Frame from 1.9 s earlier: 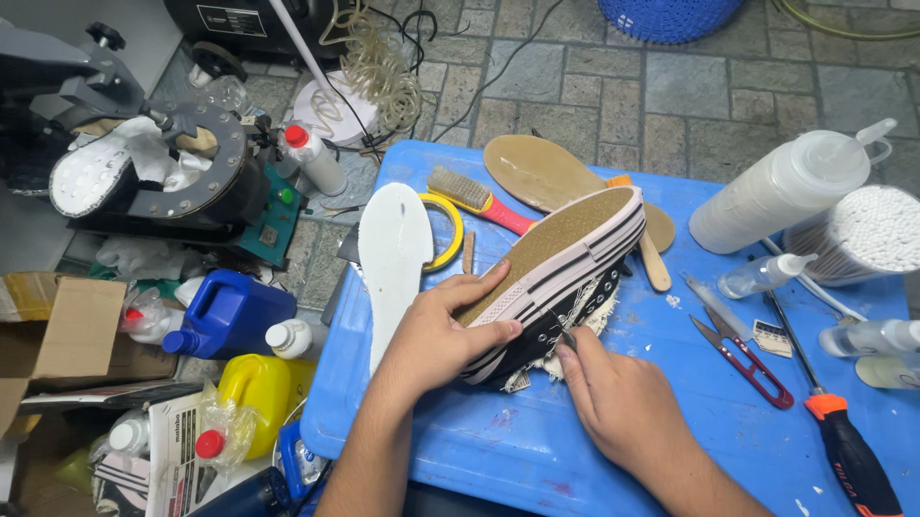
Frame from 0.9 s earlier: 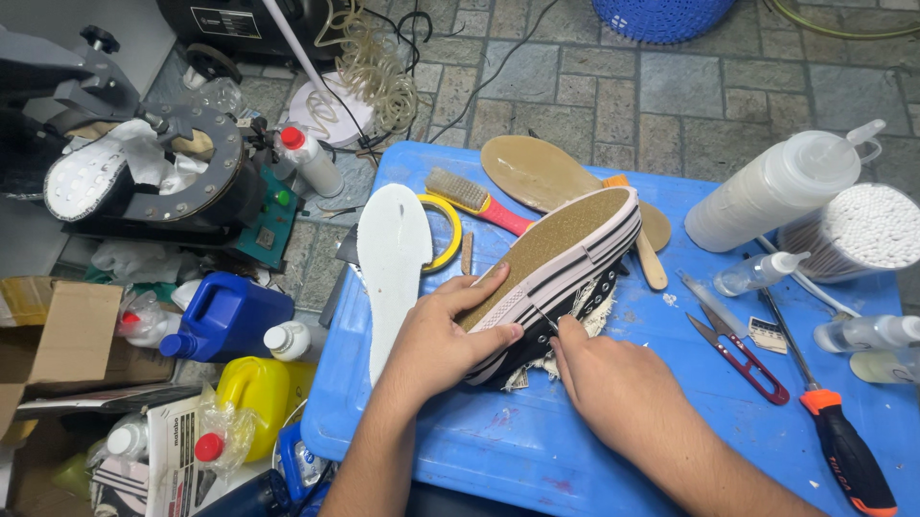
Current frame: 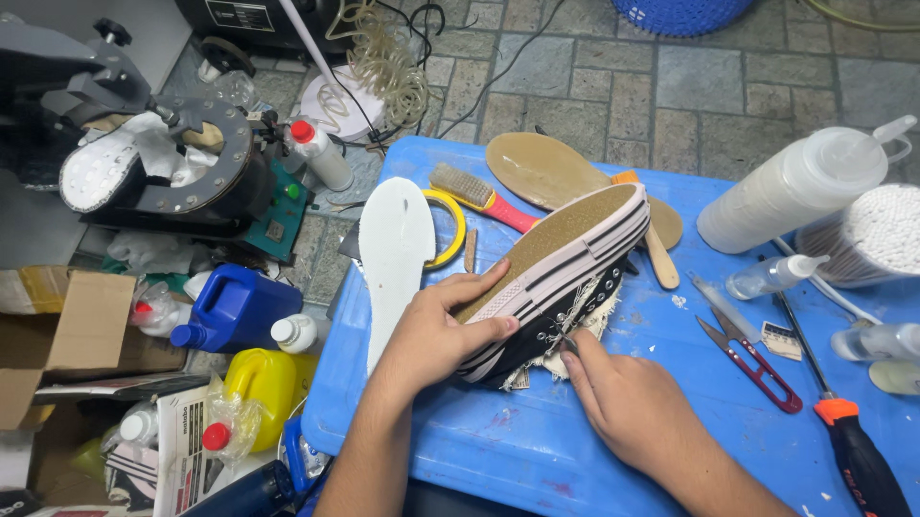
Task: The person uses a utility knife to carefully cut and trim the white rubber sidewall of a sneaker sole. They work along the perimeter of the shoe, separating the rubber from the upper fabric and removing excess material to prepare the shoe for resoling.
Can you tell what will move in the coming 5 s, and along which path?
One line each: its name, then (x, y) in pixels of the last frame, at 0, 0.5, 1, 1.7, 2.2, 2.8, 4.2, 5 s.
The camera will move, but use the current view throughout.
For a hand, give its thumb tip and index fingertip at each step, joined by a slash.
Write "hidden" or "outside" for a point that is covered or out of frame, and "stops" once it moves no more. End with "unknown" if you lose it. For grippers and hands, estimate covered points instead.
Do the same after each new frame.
black canvas sneaker with tan sole and white rubber sidewall: (553, 277) (553, 277) (552, 276) (557, 281) (557, 283) (555, 282) (562, 288) (561, 295)
gray utility knife: (568, 345) (560, 320) (557, 323) (562, 335) (563, 341) (551, 311) (556, 330) (565, 343)
left hand: (513, 328)/(507, 265) (515, 331)/(507, 264) (516, 331)/(504, 263) (520, 336)/(508, 268) (521, 335)/(509, 266) (519, 338)/(508, 266) (523, 342)/(511, 271) (520, 343)/(492, 279)
right hand: (567, 363)/(571, 342) (558, 341)/(577, 337) (558, 346)/(580, 344) (564, 357)/(583, 353) (570, 367)/(587, 362) (548, 332)/(565, 324) (559, 353)/(581, 349) (564, 363)/(581, 360)

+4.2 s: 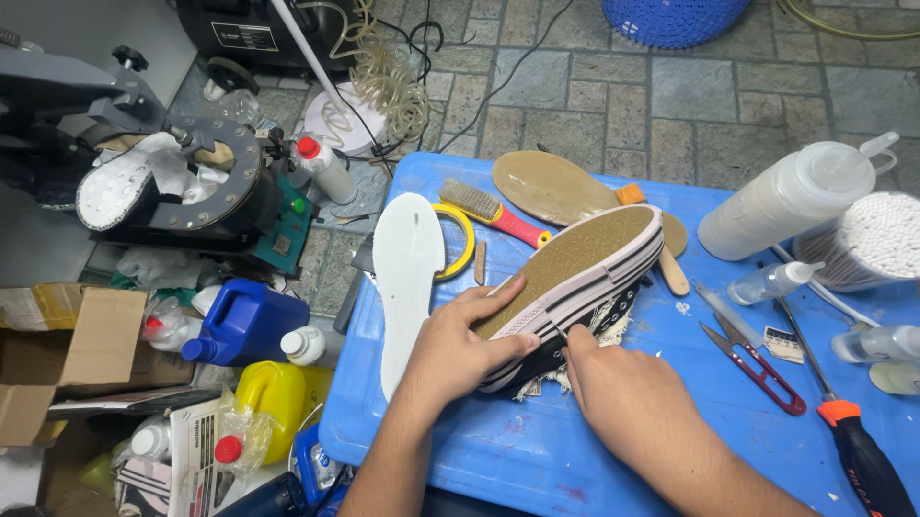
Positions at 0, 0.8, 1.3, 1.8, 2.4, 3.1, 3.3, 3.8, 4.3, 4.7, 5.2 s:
black canvas sneaker with tan sole and white rubber sidewall: (568, 294) (567, 302) (574, 277) (572, 275) (568, 271) (565, 281) (566, 282) (570, 290) stops
gray utility knife: (562, 336) (572, 348) (566, 339) (565, 335) (559, 324) (555, 322) (548, 307) (550, 312) (544, 312) (548, 318) (553, 325)
left hand: (531, 348)/(517, 279) (528, 348)/(499, 287) (533, 354)/(492, 261) (533, 353)/(494, 263) (533, 345)/(493, 260) (524, 342)/(494, 268) (526, 328)/(508, 276) (541, 352)/(501, 274) stops
right hand: (566, 359)/(587, 355) (571, 368)/(587, 365) (561, 359)/(576, 354) (561, 355)/(575, 350) (556, 345)/(576, 343) (551, 344)/(571, 340) (545, 329)/(567, 328) (543, 328)/(556, 330) (542, 341)/(569, 341) (549, 345)/(573, 345) (557, 351)/(578, 354)

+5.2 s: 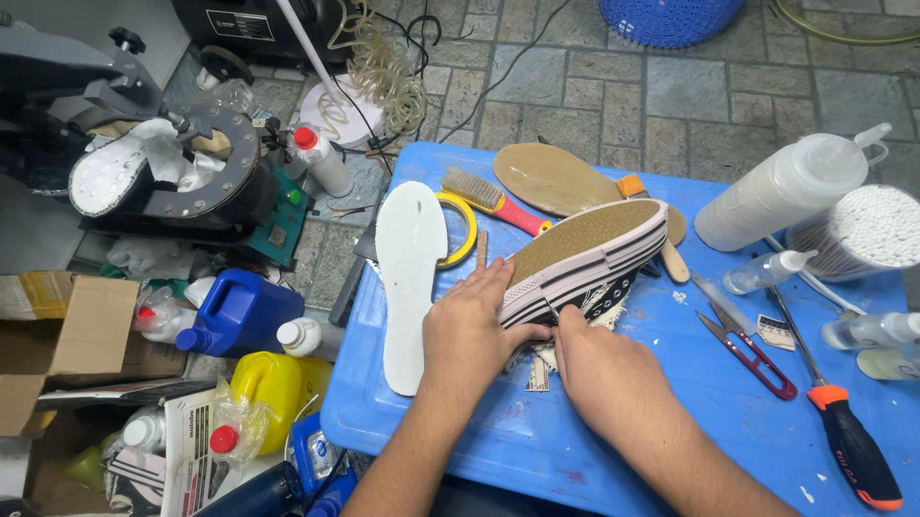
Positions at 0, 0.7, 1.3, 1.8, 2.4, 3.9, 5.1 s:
black canvas sneaker with tan sole and white rubber sidewall: (572, 277) (578, 277) (581, 273) (577, 271) (563, 286) (583, 336) (583, 319)
gray utility knife: (555, 313) (560, 320) (569, 331) (610, 319) (641, 313) (713, 296) (720, 331)
left hand: (547, 339)/(505, 263) (548, 334)/(509, 262) (548, 339)/(515, 259) (549, 337)/(509, 259) (529, 323)/(506, 290) (584, 392)/(583, 267) (566, 299)/(559, 267)
right hand: (558, 338)/(579, 342) (556, 343)/(574, 343) (564, 351)/(584, 349) (599, 344)/(617, 331) (595, 321)/(620, 311) (684, 331)/(698, 314) (657, 379)/(688, 321)

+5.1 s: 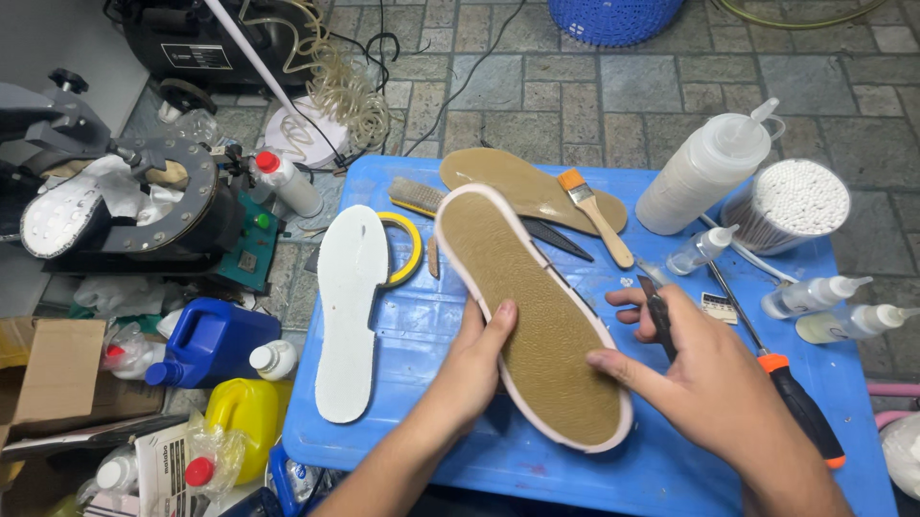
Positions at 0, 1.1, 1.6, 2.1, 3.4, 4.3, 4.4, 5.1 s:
black canvas sneaker with tan sole and white rubber sidewall: (532, 316) (539, 295) (526, 283) stops
gray utility knife: (658, 316) (689, 275) (639, 286) (676, 303) (659, 331) (658, 340) (658, 341) (679, 318)
left hand: (509, 298)/(507, 268) (518, 328)/(512, 230) (518, 320)/(503, 228) (517, 321)/(502, 228) (514, 330)/(505, 264) stops
right hand: (604, 367)/(631, 309) (677, 297)/(679, 279) (654, 273)/(625, 241) (654, 299)/(628, 268) (580, 336)/(567, 314) (579, 337)/(569, 322) (579, 339)/(571, 324) (612, 319)/(611, 299)

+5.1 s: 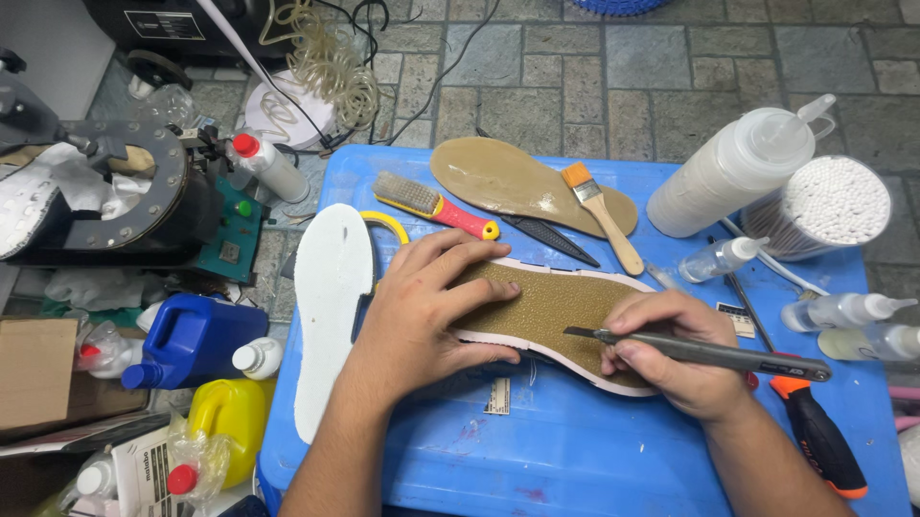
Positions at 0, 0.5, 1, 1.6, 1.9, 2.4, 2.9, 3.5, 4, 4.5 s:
black canvas sneaker with tan sole and white rubber sidewall: (532, 312) (555, 317) (551, 315) (551, 315) (551, 314) (552, 315) (555, 317) (554, 316) stops
gray utility knife: (701, 352) (669, 369) (644, 358) (644, 353) (647, 365) (649, 351) (609, 332) (647, 364) (676, 363) (666, 370)
left hand: (517, 358)/(507, 290) (561, 352)/(576, 320) (538, 336)/(548, 312) (542, 336)/(549, 316) (548, 344)/(549, 323) (536, 341)/(529, 330) (533, 338)/(523, 317) (554, 348)/(543, 325) (534, 367)/(523, 250) (531, 369)/(523, 247)
right hand: (624, 348)/(623, 325) (601, 386)/(598, 347) (625, 378)/(626, 344) (636, 369)/(648, 342) (608, 378)/(612, 336) (634, 359)/(600, 338) (637, 340)/(638, 322) (592, 380)/(585, 338) (600, 364)/(589, 336) (577, 369)/(566, 345)

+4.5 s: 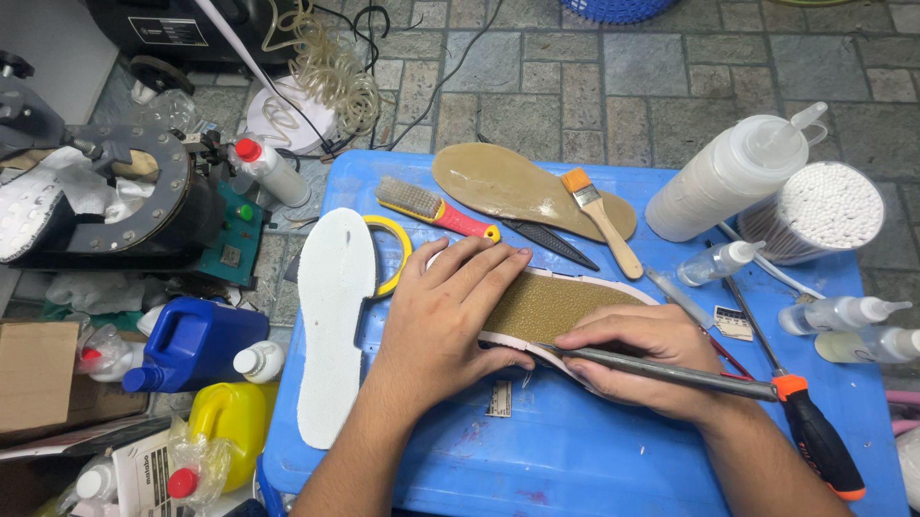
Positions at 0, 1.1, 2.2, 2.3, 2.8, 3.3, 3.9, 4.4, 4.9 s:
gray utility knife: (664, 371) (662, 383) (672, 399) (673, 399) (679, 402) (683, 393) (678, 382) (668, 370) (660, 372)
left hand: (531, 370)/(522, 249) (529, 369)/(520, 252) (529, 365)/(523, 251) (529, 365)/(523, 248) (531, 366)/(522, 250) (526, 366)/(520, 251) (534, 345)/(402, 265) (534, 344)/(407, 260) (535, 348)/(412, 263)
right hand: (577, 370)/(565, 346) (575, 375)/(563, 355) (592, 378)/(572, 359) (592, 378)/(573, 359) (594, 380)/(577, 361) (602, 379)/(594, 363) (603, 368)/(596, 347) (593, 364)/(583, 341) (581, 368)/(570, 347)

